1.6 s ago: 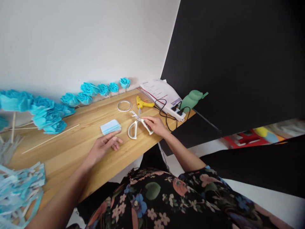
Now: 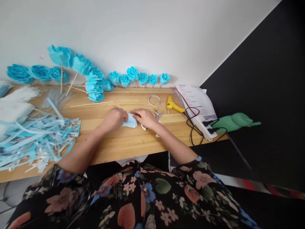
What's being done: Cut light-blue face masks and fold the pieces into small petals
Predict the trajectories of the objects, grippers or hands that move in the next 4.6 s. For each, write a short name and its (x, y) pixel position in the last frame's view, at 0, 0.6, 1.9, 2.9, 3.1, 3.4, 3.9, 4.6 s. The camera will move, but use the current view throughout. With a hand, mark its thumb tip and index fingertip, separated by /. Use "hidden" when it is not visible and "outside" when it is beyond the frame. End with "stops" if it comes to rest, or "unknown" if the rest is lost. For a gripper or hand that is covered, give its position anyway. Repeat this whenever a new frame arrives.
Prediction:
stack of light-blue mask pieces: (130, 121) (129, 124) (127, 120) (129, 124) (124, 124) (125, 126) (127, 125) (134, 123)
light-blue mask piece: hidden hidden hidden (143, 115) (132, 127) (133, 134) (139, 116) (142, 107)
left hand: (123, 118)/(127, 122) (122, 122)/(125, 126) (126, 105)/(130, 108) (129, 120)/(133, 114) (129, 120)/(134, 116) (127, 117)/(132, 114) (128, 116)/(130, 119) (134, 125)/(137, 123)
right hand: (134, 116)/(130, 113) (129, 120)/(130, 117) (133, 112)/(133, 113) (140, 109)/(138, 107) (133, 121)/(130, 120) (134, 128)/(128, 129) (140, 111)/(135, 107) (143, 102)/(139, 99)

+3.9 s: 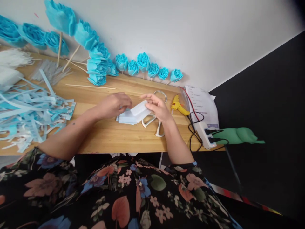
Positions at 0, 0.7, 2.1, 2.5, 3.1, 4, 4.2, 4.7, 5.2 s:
stack of light-blue mask pieces: (126, 118) (134, 116) (136, 115) (130, 115) (130, 115) (130, 115) (130, 115) (129, 114) (134, 104)
light-blue mask piece: (141, 111) (146, 101) (149, 93) (144, 100) (138, 101) (138, 101) (138, 101) (138, 101) hidden
light-blue mask piece: hidden hidden hidden hidden (130, 113) (137, 102) (131, 113) (128, 113) hidden
left hand: (129, 108)/(131, 111) (134, 118)/(137, 117) (138, 114)/(144, 106) (128, 97)/(129, 96) (127, 98)/(130, 98) (123, 85)/(130, 89) (127, 92)/(129, 90) (128, 96)/(129, 92) (133, 109)/(133, 87)
right hand: (144, 105)/(139, 99) (149, 95)/(145, 92) (156, 90)/(154, 86) (152, 95)/(149, 92) (137, 109)/(133, 106) (145, 100)/(142, 98) (139, 108)/(135, 107) (132, 114)/(127, 107) (135, 106)/(135, 102)

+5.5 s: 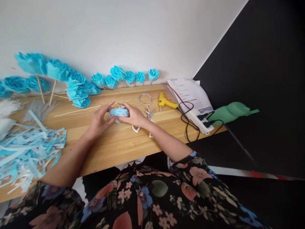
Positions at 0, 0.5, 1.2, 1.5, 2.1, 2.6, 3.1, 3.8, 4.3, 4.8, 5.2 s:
stack of light-blue mask pieces: (119, 113) (122, 112) (120, 114) (120, 116) (121, 113) (121, 122) (121, 120) (124, 115) (120, 118) stops
light-blue mask piece: hidden hidden hidden hidden hidden (127, 111) (125, 107) (130, 98) (123, 105) (116, 107) (116, 110)
left hand: (117, 116)/(114, 102) (120, 119)/(114, 100) (121, 119)/(118, 111) (122, 120)/(119, 111) (120, 115)/(116, 114) (121, 119)/(120, 114) (118, 118)/(121, 113) (122, 120)/(124, 119) (124, 108)/(118, 116) (116, 107)/(117, 117) (118, 109)/(118, 117)
right hand: (119, 119)/(117, 105) (124, 116)/(120, 103) (120, 116)/(119, 105) (122, 112)/(121, 107) (124, 111)/(122, 99) (130, 106)/(127, 102) (132, 106)/(131, 107) (133, 97)/(134, 91) (129, 103)/(125, 94) (125, 109)/(123, 107) (124, 109)/(125, 109)

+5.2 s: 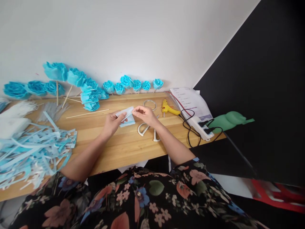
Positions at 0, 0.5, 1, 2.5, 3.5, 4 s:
right hand: (132, 113)/(132, 113) (133, 113)/(132, 103) (131, 117)/(126, 107) (132, 113)/(132, 97) (130, 114)/(130, 115) (132, 112)/(132, 110)

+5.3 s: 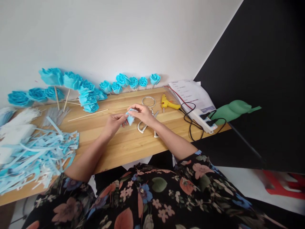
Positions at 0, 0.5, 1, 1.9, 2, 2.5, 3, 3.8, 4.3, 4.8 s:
light-blue mask piece: (130, 116) (128, 116) (126, 115) (129, 111) (128, 111) (122, 108) (124, 109) (126, 111) (127, 110) (129, 110)
left hand: (129, 115)/(128, 122) (126, 112)/(126, 119) (124, 112)/(124, 116) (125, 111)/(126, 119) (126, 111)/(126, 118) (120, 109)/(120, 113) (124, 111)/(123, 116) (127, 113)/(126, 118) stops
right hand: (128, 112)/(127, 111) (130, 113)/(126, 113) (128, 111)/(127, 111) (129, 110)/(133, 114) (129, 111)/(132, 114) (134, 111)/(123, 104) (127, 115)/(125, 117) (129, 110)/(129, 110) (128, 112)/(127, 113) (129, 109)/(135, 112)

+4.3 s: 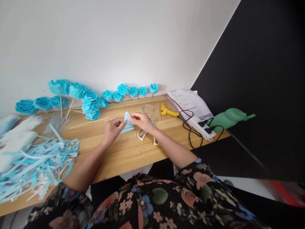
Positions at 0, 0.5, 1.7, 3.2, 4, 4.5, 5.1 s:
left hand: (127, 121)/(125, 126) (128, 122)/(127, 125) (127, 120)/(126, 127) (127, 120)/(126, 126) (121, 116)/(122, 121) (127, 121)/(125, 125) (125, 120)/(123, 125)
right hand: (128, 119)/(128, 120) (130, 117)/(135, 120) (128, 120)/(132, 123) (128, 120)/(129, 121) (128, 120)/(130, 121) (128, 119)/(131, 122) (129, 119)/(131, 123)

